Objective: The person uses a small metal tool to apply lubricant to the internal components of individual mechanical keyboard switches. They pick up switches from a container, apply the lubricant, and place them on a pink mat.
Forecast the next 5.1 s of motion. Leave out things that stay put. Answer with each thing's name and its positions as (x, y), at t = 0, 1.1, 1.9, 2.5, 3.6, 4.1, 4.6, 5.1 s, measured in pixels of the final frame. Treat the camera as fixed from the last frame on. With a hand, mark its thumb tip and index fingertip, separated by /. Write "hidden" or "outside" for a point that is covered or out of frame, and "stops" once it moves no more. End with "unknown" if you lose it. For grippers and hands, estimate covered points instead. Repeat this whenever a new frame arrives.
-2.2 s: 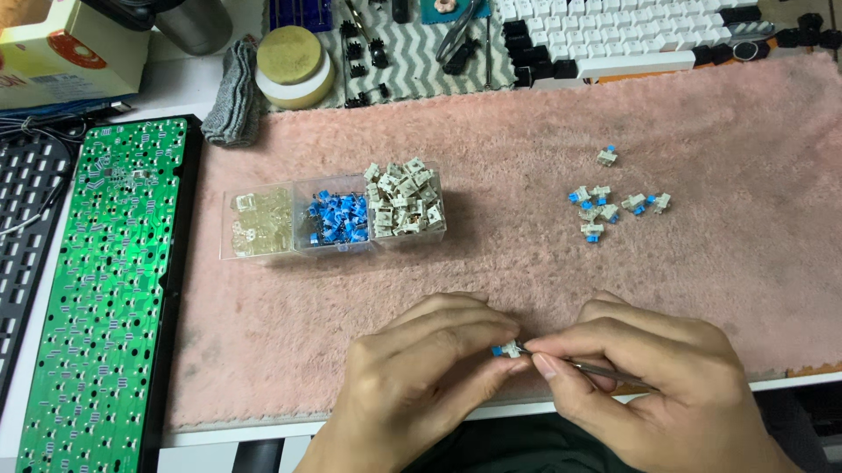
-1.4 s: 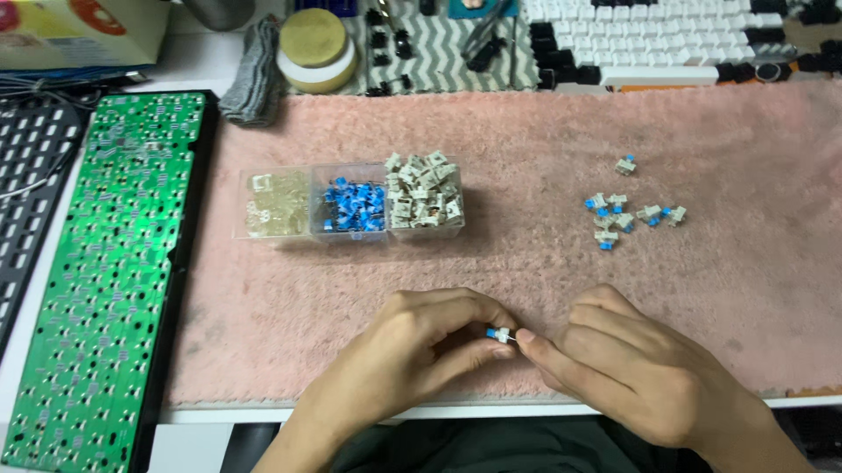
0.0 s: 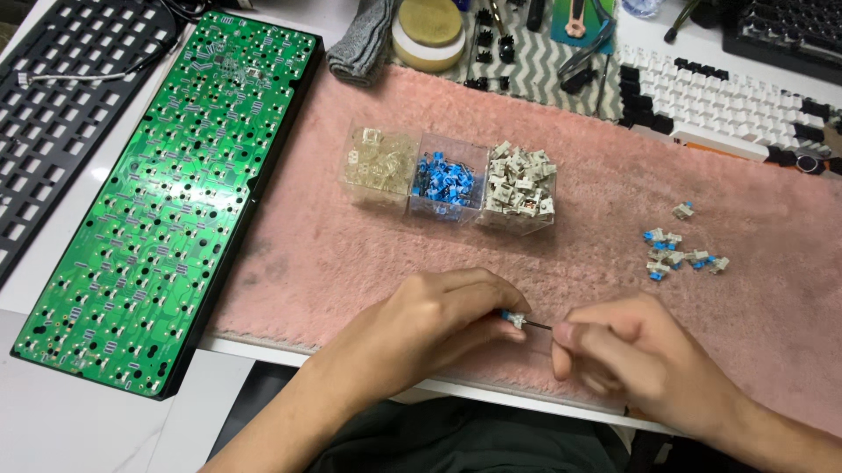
small metal screwdriver: (545, 327) (541, 339) (591, 339) (604, 353) (562, 308) (564, 261) (539, 155) (491, 117)
white and blue keyboard switch: (514, 318) (516, 327) (528, 300) (540, 308) (534, 304) (519, 288) (498, 148) (517, 139)
left hand: (520, 338)/(521, 321) (525, 347)/(519, 331) (534, 322)/(539, 300) (546, 326)/(559, 300) (538, 323)/(544, 296) (526, 306)/(532, 274) (479, 195)/(449, 178) (426, 152)/(418, 133)
right hand: (557, 325)/(569, 388) (565, 364)/(556, 329) (613, 353)/(588, 322) (583, 346)/(579, 325) (589, 314)/(567, 369) (541, 293)/(530, 272) (500, 176)/(496, 150) (479, 130)/(470, 114)

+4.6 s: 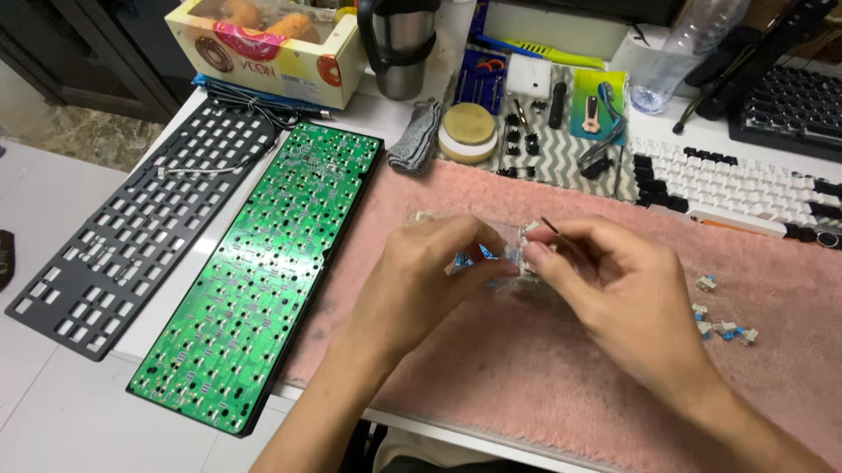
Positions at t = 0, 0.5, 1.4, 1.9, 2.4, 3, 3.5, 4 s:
small metal screwdriver: (563, 240) (523, 210) (564, 213) (586, 215) (603, 225) (597, 235) (593, 224) (600, 226)
white and blue keyboard switch: (529, 234) (544, 227) (572, 215) (575, 220) (581, 231) (577, 237) (578, 232) (579, 239)
left hand: (514, 271)/(490, 258) (471, 236)/(464, 222) (407, 214)/(420, 206) (424, 226)/(427, 216) (434, 220)/(433, 206) (446, 285)/(457, 208) (532, 307)/(533, 195) (546, 298)/(542, 218)
right hand: (532, 256)/(527, 235) (513, 220)/(506, 207) (578, 224)/(573, 192) (586, 225)/(569, 206) (594, 235)/(578, 213) (593, 242)/(573, 220) (590, 237)/(572, 214) (584, 243)/(580, 221)

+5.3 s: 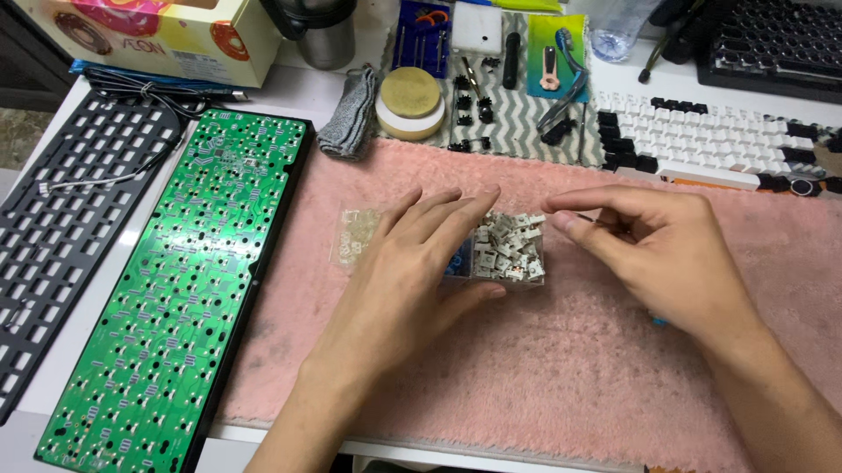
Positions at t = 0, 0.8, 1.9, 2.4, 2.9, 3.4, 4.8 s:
small metal screwdriver: hidden (487, 192) (531, 169) (580, 180) (627, 224) (721, 291) (718, 354)
left hand: (501, 294)/(494, 194) (363, 292)/(355, 181) (347, 281)/(345, 176) (345, 283)/(352, 177) (340, 276)/(359, 169) (352, 299)/(330, 141) (648, 316)/(640, 307)
right hand: (557, 224)/(546, 202) (469, 214)/(464, 201) (514, 189)/(493, 178) (559, 190)/(536, 180) (616, 234)/(597, 216) (709, 317)/(690, 278) (714, 348)/(706, 367)

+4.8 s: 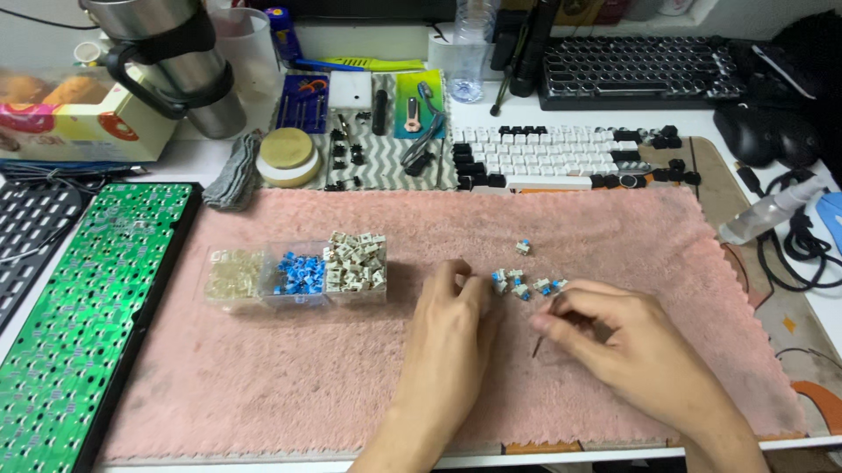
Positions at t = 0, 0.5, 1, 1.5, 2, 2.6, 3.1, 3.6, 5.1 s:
small metal screwdriver: (543, 328) (575, 277) (561, 369) (555, 422) (556, 456) (566, 429) (561, 428) (556, 428) (564, 416)
white and blue keyboard switch: hidden (484, 291) (466, 388) (478, 398) (470, 397) (480, 401) (474, 410) (470, 404) (473, 393)
left hand: (492, 305)/(486, 299) (481, 306)/(493, 269) (484, 405)/(467, 381) (491, 421)/(474, 392) (490, 419)/(442, 411) (478, 423)/(473, 391) (477, 421)/(473, 358) (468, 413)/(470, 357) (481, 414)/(475, 382)
right hand: (536, 323)/(540, 342) (562, 289)/(559, 274) (547, 378)/(561, 372) (549, 432)/(542, 419) (555, 460)/(497, 420) (555, 452)/(540, 424) (537, 424)/(564, 428) (532, 450)/(526, 427) (547, 416)/(547, 419)

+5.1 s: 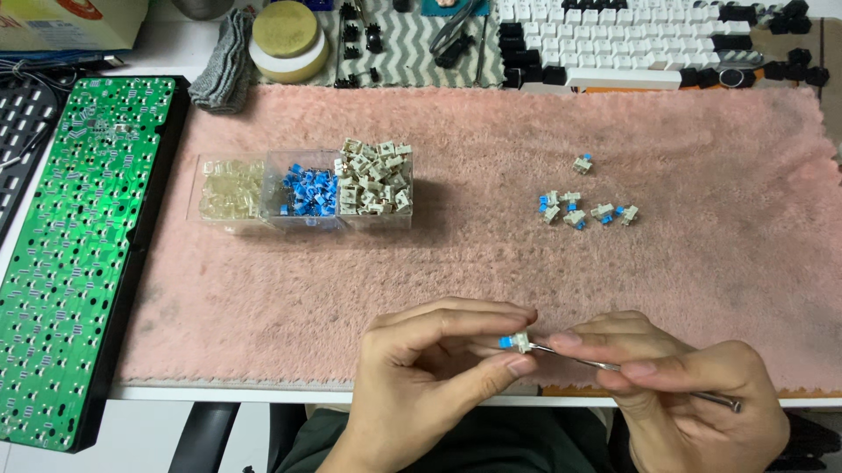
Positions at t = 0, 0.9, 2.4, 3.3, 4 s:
small metal screwdriver: (631, 374) (619, 370) (620, 326) (603, 316) (589, 300)
white and blue keyboard switch: (517, 342) (512, 352) (507, 304) (516, 310) (503, 298)
left hand: (528, 368)/(522, 330) (526, 370)/(528, 347) (509, 327)/(517, 290) (513, 323)/(528, 297) (506, 315)/(510, 283)
right hand: (606, 370)/(610, 377) (592, 373)/(619, 375) (591, 326)/(612, 327) (570, 323)/(584, 314) (561, 312)/(577, 298)

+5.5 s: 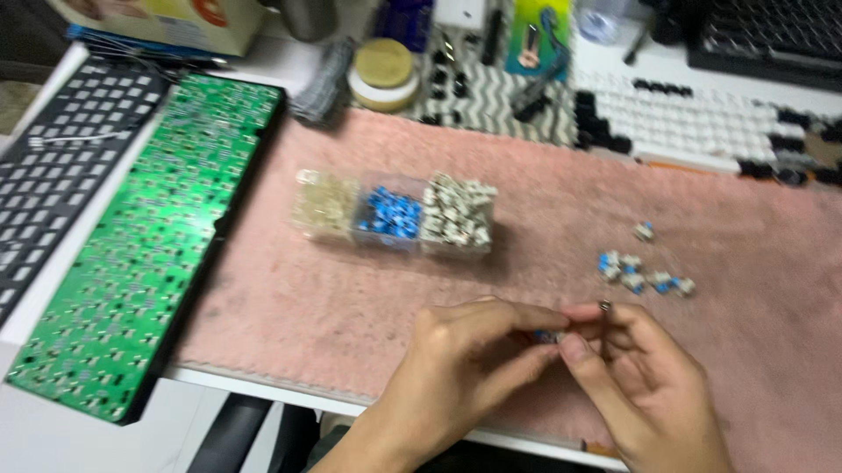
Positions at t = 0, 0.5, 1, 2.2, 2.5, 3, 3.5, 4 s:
small metal screwdriver: (605, 328) (469, 154) (448, 154) (499, 147) (510, 140) (497, 154) (517, 178) (495, 217)
white and blue keyboard switch: (550, 338) (421, 163) (414, 175) (460, 177) (476, 169) (477, 184) (494, 197) hidden
left hand: (558, 355)/(567, 324) (402, 188)/(407, 154) (349, 176)/(354, 143) (289, 197)/(292, 161) (286, 211)/(298, 191) (299, 230)/(312, 204) (332, 237)/(327, 205) (436, 255)/(417, 181)
right hand: (571, 347)/(568, 315) (430, 185)/(424, 159) (420, 189)/(412, 179) (467, 194)/(461, 171) (484, 183)/(481, 155) (474, 200)/(476, 176) (510, 208)/(489, 191) (497, 226)/(491, 234)

